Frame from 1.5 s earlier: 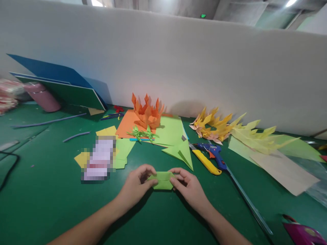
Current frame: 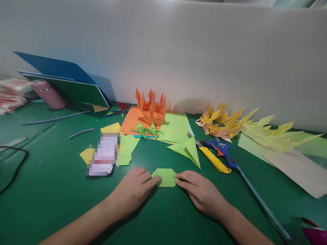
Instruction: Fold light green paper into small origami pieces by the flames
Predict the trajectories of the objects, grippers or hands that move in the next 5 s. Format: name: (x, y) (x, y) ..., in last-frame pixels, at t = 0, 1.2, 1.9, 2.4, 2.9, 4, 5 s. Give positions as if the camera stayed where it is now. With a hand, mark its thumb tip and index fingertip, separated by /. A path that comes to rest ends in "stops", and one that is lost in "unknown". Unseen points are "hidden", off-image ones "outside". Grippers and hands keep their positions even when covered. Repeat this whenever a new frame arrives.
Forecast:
left hand: (152, 185)/(160, 180) (162, 181)/(168, 180) (158, 188)/(175, 183) (158, 183)/(170, 180) (163, 184)/(166, 185) (159, 175)/(160, 180) (159, 175)/(157, 177)
right hand: (187, 185)/(173, 183) (183, 171)/(179, 173) (179, 176)/(174, 174) (186, 177)/(175, 180) (185, 179)/(177, 181) (171, 176)/(172, 182) (172, 176)/(172, 181)

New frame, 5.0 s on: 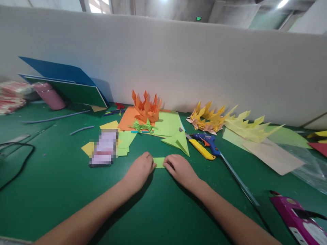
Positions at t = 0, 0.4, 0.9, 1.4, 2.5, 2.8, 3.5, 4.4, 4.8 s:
small folded light green paper: (159, 163) (159, 163) (158, 163) (157, 163) (158, 163) (160, 164) (160, 164) (159, 169) (158, 169)
left hand: (154, 163)/(152, 166) (153, 162)/(152, 166) (150, 164)/(155, 166) (149, 167)/(154, 172) (151, 169)/(154, 173) (148, 170)/(154, 174) (155, 166)/(156, 167) (151, 168)/(154, 170) (150, 167)/(152, 170)
right hand: (165, 163)/(165, 168) (165, 163)/(166, 168) (165, 164)/(165, 168) (165, 164)/(165, 168) (164, 171)/(156, 168) (170, 164)/(162, 170) (163, 164)/(160, 162) (163, 168)/(160, 168) (164, 169)/(160, 168)

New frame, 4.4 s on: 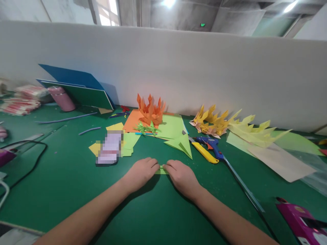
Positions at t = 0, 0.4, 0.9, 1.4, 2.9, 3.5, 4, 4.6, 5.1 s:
left hand: (154, 168)/(157, 171) (153, 168)/(155, 170) (157, 167)/(157, 168) (157, 168)/(156, 173) (155, 176)/(158, 176) (155, 175)/(158, 176) (158, 170)/(164, 170) (159, 171)/(163, 171) (160, 174)/(158, 169)
right hand: (166, 169)/(163, 169) (167, 170)/(163, 169) (166, 170)/(164, 170) (165, 170)/(165, 171) (164, 171)/(165, 173) (174, 171)/(168, 172) (170, 172)/(167, 172) (166, 174)/(162, 171) (166, 174)/(161, 172)

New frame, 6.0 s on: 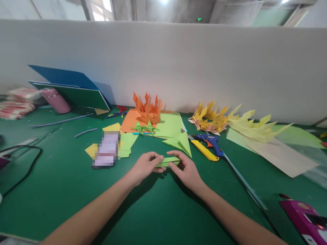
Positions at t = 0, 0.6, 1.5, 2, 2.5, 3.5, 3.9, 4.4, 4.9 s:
small folded light green paper: (167, 162) (165, 169) (165, 170) (165, 172) (163, 173) (166, 167) (165, 167) (162, 163) (162, 164)
left hand: (168, 156)/(162, 162) (166, 163)/(162, 168) (169, 165)/(162, 170) (173, 169)/(163, 172) (168, 163)/(163, 169) (173, 170)/(168, 169) (170, 170)/(166, 170) (168, 163)/(163, 164) (166, 164)/(163, 164)
right hand: (170, 163)/(167, 155) (171, 170)/(165, 164) (168, 169)/(166, 167) (168, 170)/(167, 168) (167, 170)/(166, 166) (168, 169)/(167, 167) (168, 168)/(168, 166) (169, 168)/(169, 168) (169, 170)/(164, 174)

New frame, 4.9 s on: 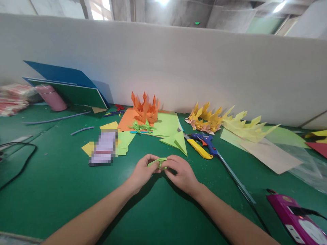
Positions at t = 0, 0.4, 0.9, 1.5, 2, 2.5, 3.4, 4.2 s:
small folded light green paper: (159, 161) (159, 162) (158, 157) (156, 154) (156, 155) (156, 157) (158, 159) (160, 160)
left hand: (163, 161)/(160, 161) (164, 165)/(160, 161) (161, 159)/(156, 155) (159, 156)/(157, 151) (158, 156)/(158, 153) (159, 155)/(159, 152) (163, 156)/(162, 156) (164, 158)/(161, 156)
right hand: (166, 166)/(161, 171) (167, 166)/(161, 171) (170, 160)/(165, 159) (166, 164)/(160, 155) (164, 164)/(161, 158) (161, 169)/(158, 160) (162, 170)/(157, 163) (164, 164)/(163, 162)

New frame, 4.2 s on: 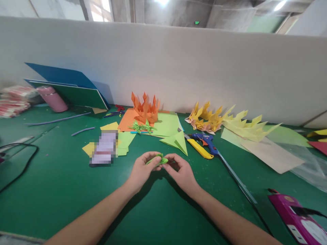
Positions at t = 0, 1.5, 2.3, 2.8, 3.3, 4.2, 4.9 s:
left hand: (164, 158)/(161, 156) (164, 163)/(161, 159) (164, 162)/(160, 158) (163, 163)/(161, 159) (162, 163)/(161, 159) (164, 163)/(162, 157) (166, 165)/(161, 160)

